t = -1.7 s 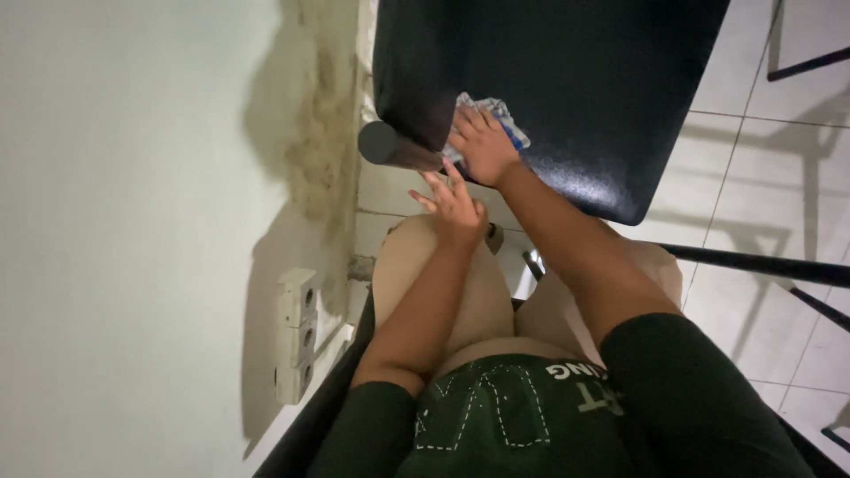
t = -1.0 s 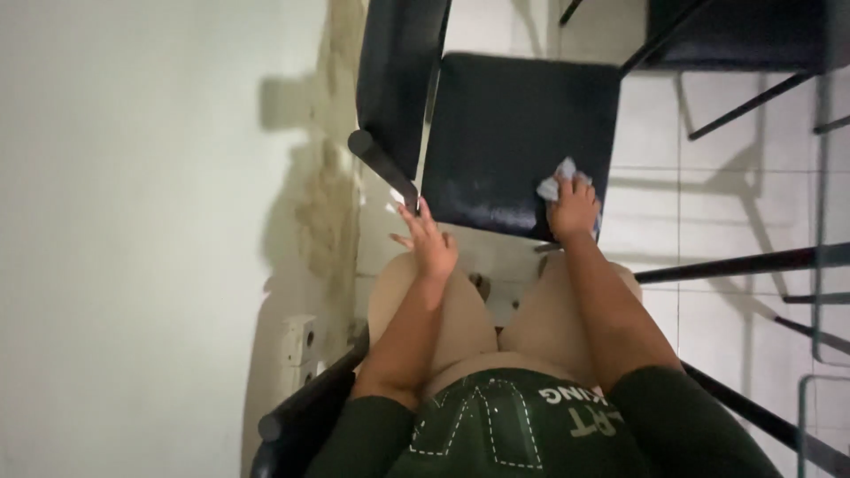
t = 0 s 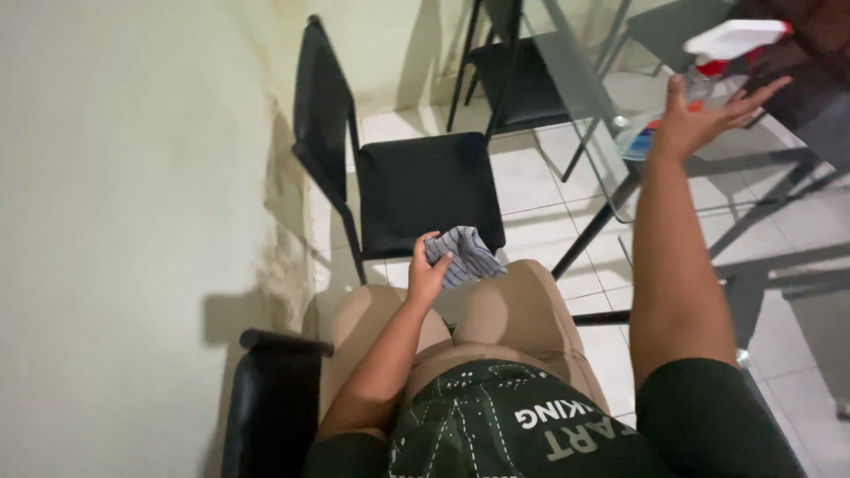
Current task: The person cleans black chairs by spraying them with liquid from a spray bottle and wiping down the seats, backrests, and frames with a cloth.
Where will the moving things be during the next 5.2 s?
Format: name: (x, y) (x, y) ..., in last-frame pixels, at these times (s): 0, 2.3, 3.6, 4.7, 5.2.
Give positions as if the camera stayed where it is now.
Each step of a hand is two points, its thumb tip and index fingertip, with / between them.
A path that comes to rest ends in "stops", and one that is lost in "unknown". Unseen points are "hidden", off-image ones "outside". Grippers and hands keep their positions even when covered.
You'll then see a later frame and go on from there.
grey striped cloth: (464, 256) (403, 184) (453, 220) (368, 204) (350, 112)
clear spray bottle with white and red trigger: (691, 100) hidden (627, 137) stops
black padded chair: (405, 190) (405, 190) (402, 198) (401, 177) (398, 159)
left hand: (451, 254)/(438, 234) (393, 194)/(388, 185) (340, 187)/(310, 165) (334, 139)/(298, 113) (341, 145)/(312, 120)

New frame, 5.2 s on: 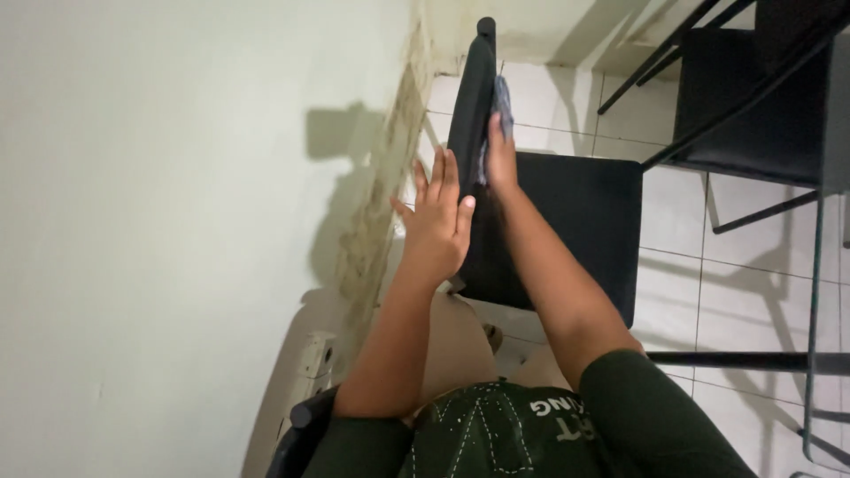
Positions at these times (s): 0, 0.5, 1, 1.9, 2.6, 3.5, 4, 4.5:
grey striped cloth: (499, 117) (464, 121) (469, 76) (487, 272) (486, 265) (491, 190) (499, 232) (484, 242)
black padded chair: (534, 223) (529, 230) (524, 244) (529, 255) stops
left hand: (470, 202)/(447, 156) (480, 207)/(444, 164) (464, 197)/(425, 156) (456, 186)/(450, 153) (453, 188)/(452, 155) (452, 191)/(445, 157) (468, 198)/(448, 159) (461, 213)/(447, 163)
right hand: (496, 121)/(490, 115) (468, 145)/(478, 108) (460, 97)/(459, 79) (489, 280)/(492, 258) (491, 273)/(486, 249) (494, 232)/(491, 197) (505, 232)/(500, 208) (486, 240)/(484, 217)

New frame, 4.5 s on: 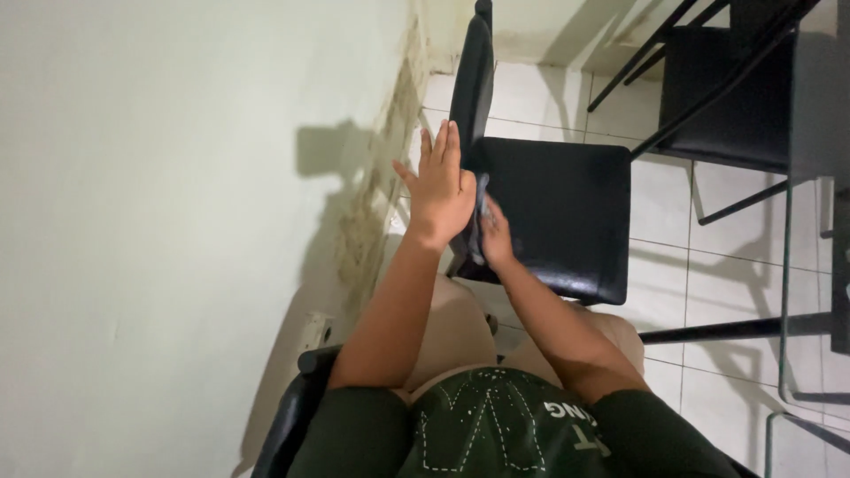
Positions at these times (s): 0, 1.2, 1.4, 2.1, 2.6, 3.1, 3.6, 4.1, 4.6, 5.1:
grey striped cloth: (481, 215) (462, 90) (485, 148) (486, 150) (468, 61) (524, 87) (490, 161) (486, 22) (503, 103) (499, 61)
black padded chair: (529, 212) (532, 204) (531, 205) (534, 204) (534, 196) (531, 197) (532, 198) (535, 186) (542, 174) (534, 154)
right hand: (483, 213)/(481, 191) (484, 128)/(477, 85) (487, 172)/(486, 142) (484, 168)/(486, 139) (494, 103)/(483, 68) (528, 109)/(531, 74) (496, 152)/(495, 126) (500, 60)/(486, 12) (509, 105)/(512, 80) (498, 52)/(487, 50)

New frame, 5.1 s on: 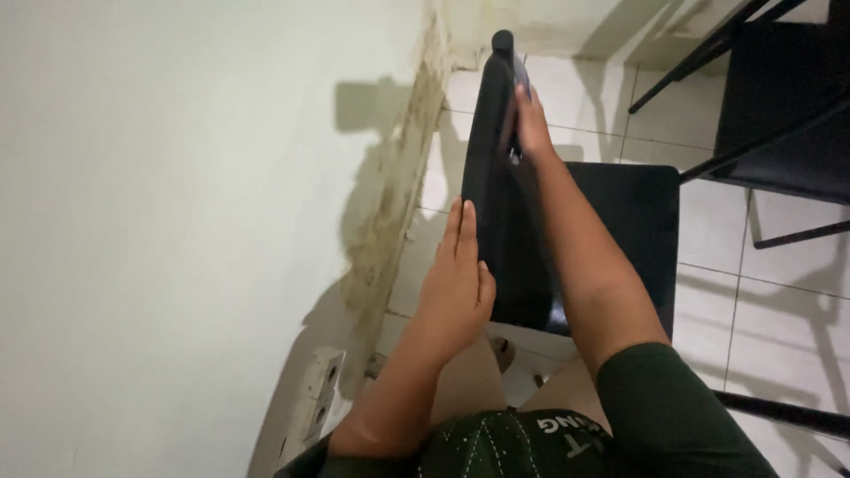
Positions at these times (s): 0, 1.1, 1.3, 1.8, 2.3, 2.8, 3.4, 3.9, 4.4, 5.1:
grey striped cloth: (521, 90) (505, 286) (505, 318) (491, 301) (475, 287) (492, 313) (489, 310) (487, 283) (510, 304) (460, 206)
black padded chair: (555, 247) (548, 306) (549, 298) (543, 301) (553, 291) (545, 293) (546, 296) (557, 298) (546, 306) (540, 298)
left hand: (479, 263)/(464, 203) (482, 240)/(463, 186) (485, 220)/(470, 178) (483, 222)/(469, 180) (488, 219)/(470, 166) (484, 223)/(465, 171) (481, 230)/(462, 178) (480, 226)/(462, 176) (476, 230)/(460, 178) (406, 216)/(470, 202)
right hand: (519, 83)/(507, 76) (509, 290)/(507, 271) (516, 314)/(514, 297) (490, 335)/(476, 320) (475, 336)/(460, 319) (497, 344)/(484, 325) (491, 344)/(476, 323) (502, 339)/(489, 321) (525, 330)/(509, 313) (469, 244)/(460, 223)

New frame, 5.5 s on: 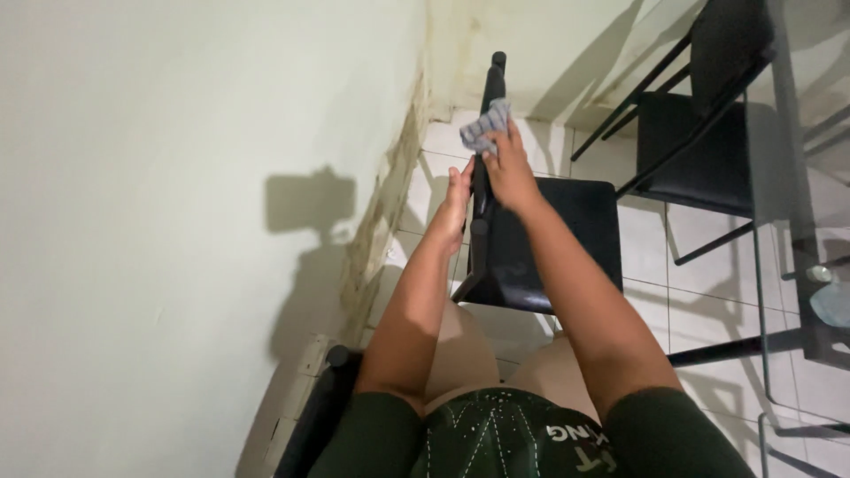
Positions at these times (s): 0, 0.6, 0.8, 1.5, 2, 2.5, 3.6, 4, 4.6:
grey striped cloth: (485, 127) (485, 143) (486, 106) (504, 112) (496, 153) (507, 101) (488, 85) (506, 83) (504, 217)
black padded chair: (529, 239) (528, 236) (528, 229) (527, 162) (533, 138) (543, 172) (529, 204) (527, 191) (535, 213)
left hand: (451, 169)/(472, 161) (491, 171)/(471, 147) (504, 160)/(482, 128) (510, 175)/(497, 131) (510, 167)/(506, 122) (508, 158)/(492, 114) (495, 147)/(473, 114) stops
right hand: (486, 154)/(488, 135) (487, 169)/(479, 137) (488, 128)/(481, 99) (498, 71)/(490, 86) (501, 141)/(486, 140) (515, 113)/(504, 100) (488, 96)/(486, 75) (510, 81)/(510, 66) (500, 221)/(504, 196)

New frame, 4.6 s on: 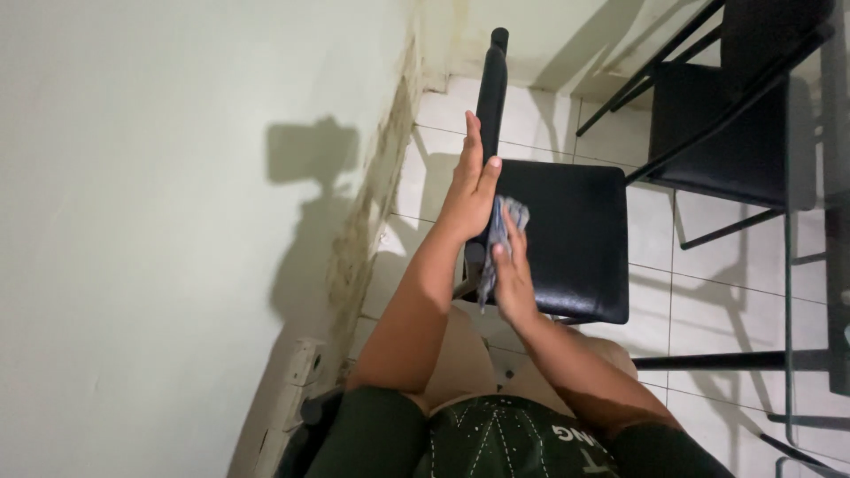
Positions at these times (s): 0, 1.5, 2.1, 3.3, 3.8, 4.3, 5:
grey striped cloth: (503, 236) (503, 235) (499, 192) (515, 172) (514, 92) (501, 171) (524, 233)
black padded chair: (539, 235) (545, 234) (541, 229) (546, 225) (543, 218) (547, 217) (548, 238)
right hand: (500, 243)/(504, 209) (504, 227)/(500, 205) (499, 193)/(494, 180) (514, 184)/(510, 160) (510, 101)/(511, 82) (500, 171)/(493, 160) (516, 252)/(518, 221)

